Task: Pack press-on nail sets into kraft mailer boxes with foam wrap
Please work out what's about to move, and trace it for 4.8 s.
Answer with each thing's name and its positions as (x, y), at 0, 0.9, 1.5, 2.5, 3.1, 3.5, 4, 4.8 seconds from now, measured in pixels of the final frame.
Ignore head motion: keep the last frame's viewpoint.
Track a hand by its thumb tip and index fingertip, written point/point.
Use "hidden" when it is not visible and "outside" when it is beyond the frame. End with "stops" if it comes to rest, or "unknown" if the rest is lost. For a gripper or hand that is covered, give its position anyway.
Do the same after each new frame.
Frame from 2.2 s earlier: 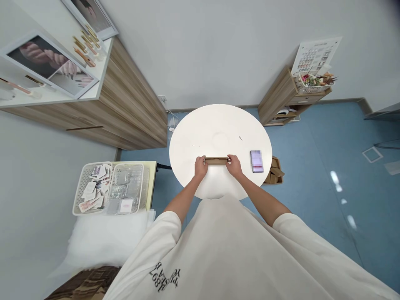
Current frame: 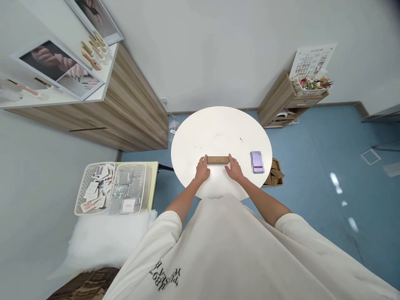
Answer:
kraft mailer box: (217, 160) (216, 171) (216, 171) (250, 170) (304, 170) (298, 170) hidden hidden
left hand: (209, 170)/(207, 156) (207, 182)/(206, 171) (207, 186)/(209, 174) (242, 181)/(243, 173) (294, 182)/(293, 174) (289, 181)/(288, 174) (277, 180)/(279, 174) (229, 180)/(229, 170)
right hand: (226, 166)/(229, 155) (227, 179)/(228, 171) (225, 180)/(226, 173) (260, 181)/(260, 173) (314, 182)/(315, 175) (309, 183)/(307, 176) (292, 180)/(288, 174) (244, 179)/(241, 174)

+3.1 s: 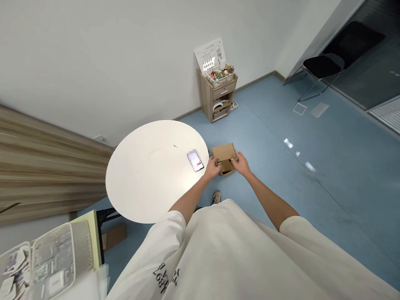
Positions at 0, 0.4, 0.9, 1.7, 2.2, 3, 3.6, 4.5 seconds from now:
clear hinged plastic nail case: (57, 282) (57, 282) (57, 282) (57, 282) (57, 282) (57, 282) (60, 282) (74, 258)
left hand: (219, 167)/(218, 160) (218, 167)/(217, 161) (205, 172)/(206, 166) (160, 195)/(159, 186) (146, 213)/(144, 204) (90, 269)/(88, 259) outside (50, 287)/(47, 277)
right hand: (233, 160)/(234, 152) (234, 161)/(233, 155) (218, 165)/(216, 161) (175, 187)/(173, 183) (160, 199)/(157, 196) (107, 247)/(104, 243) (50, 299)/(47, 291) (62, 279)/(59, 269)

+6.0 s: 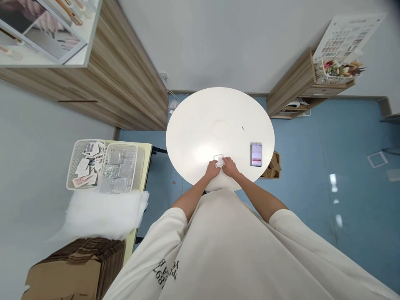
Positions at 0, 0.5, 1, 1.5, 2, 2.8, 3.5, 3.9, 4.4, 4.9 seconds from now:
left hand: (218, 168)/(218, 162) (213, 161)/(216, 154) (212, 168)/(213, 158) (211, 159)/(211, 155) (211, 155)/(212, 153) (212, 155)/(212, 155) (210, 161)/(209, 154) stops
right hand: (225, 166)/(222, 159) (221, 168)/(221, 160) (220, 167)/(219, 160) (219, 160)/(216, 159) (220, 159)/(217, 159) (221, 160)/(216, 157) (222, 155)/(218, 151) (220, 158)/(215, 156) (223, 156)/(218, 152) (226, 153)/(225, 143)

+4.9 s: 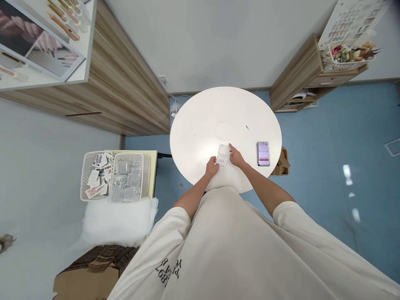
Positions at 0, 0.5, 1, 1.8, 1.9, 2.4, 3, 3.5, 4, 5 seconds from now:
card of dark pink press-on nails: hidden hidden hidden hidden hidden hidden hidden hidden (114, 169) (217, 161)
left hand: (218, 165)/(217, 158) (213, 164)/(211, 157) (177, 172)/(176, 166) (106, 186)/(106, 181) (103, 184)/(103, 179) (106, 172)/(98, 171) (108, 170)/(97, 169) (101, 181)/(89, 178) (119, 176)/(104, 170) (211, 165)/(212, 155)
right hand: (231, 155)/(229, 144) (229, 156)/(224, 152) (192, 163)/(186, 162) (124, 181)/(120, 181) (121, 180)/(117, 180) (114, 176)/(111, 176) (117, 173)/(114, 173) (113, 179)/(110, 179) (124, 170)/(126, 165) (221, 158)/(221, 157)

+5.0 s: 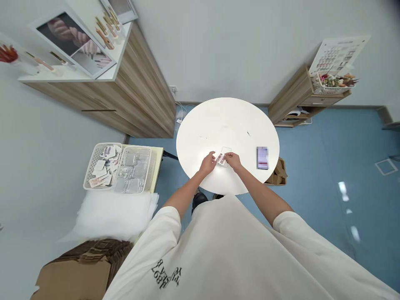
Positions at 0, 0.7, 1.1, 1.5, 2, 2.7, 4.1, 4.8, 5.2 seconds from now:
left hand: (215, 162)/(216, 153) (217, 159)/(220, 153) (219, 165)/(219, 159) (220, 165)/(220, 159) (220, 160)/(220, 154) (219, 162)/(221, 157) (218, 161)/(221, 153) (223, 150)/(221, 146) (220, 157)/(220, 155)
right hand: (224, 157)/(224, 156) (227, 162)/(229, 162) (229, 163)/(229, 164) (229, 165)/(228, 164) (231, 160)/(231, 155) (230, 159)/(230, 154) (231, 158)/(232, 153) (233, 148)/(230, 149) (232, 152)/(230, 151)

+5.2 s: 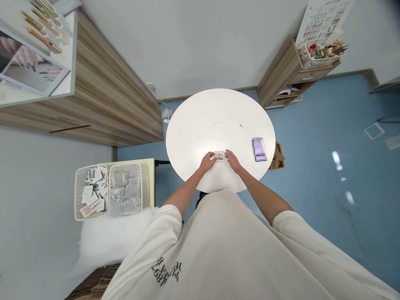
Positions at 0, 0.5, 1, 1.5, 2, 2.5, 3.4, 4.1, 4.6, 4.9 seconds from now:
clear hinged plastic nail case: (219, 156) (218, 156) (218, 156) (218, 157) (204, 157) (192, 157) stops
card of dark pink press-on nails: (219, 157) (219, 156) (219, 156) (219, 157) (204, 157) (192, 157) stops
left hand: (216, 158)/(216, 155) (213, 170)/(218, 163) (212, 173)/(217, 167) (212, 173)/(216, 168) (197, 174)/(202, 167) (186, 175)/(191, 167) (198, 203)/(197, 189) (168, 239)/(169, 229) (141, 249)/(145, 240) (142, 246)/(146, 236)
right hand: (227, 151)/(225, 149) (223, 168)/(222, 160) (226, 170)/(222, 161) (225, 171)/(222, 161) (211, 171)/(207, 162) (198, 171)/(195, 161) (217, 197)/(213, 184) (190, 221)/(187, 211) (162, 239)/(160, 230) (158, 239)/(154, 230)

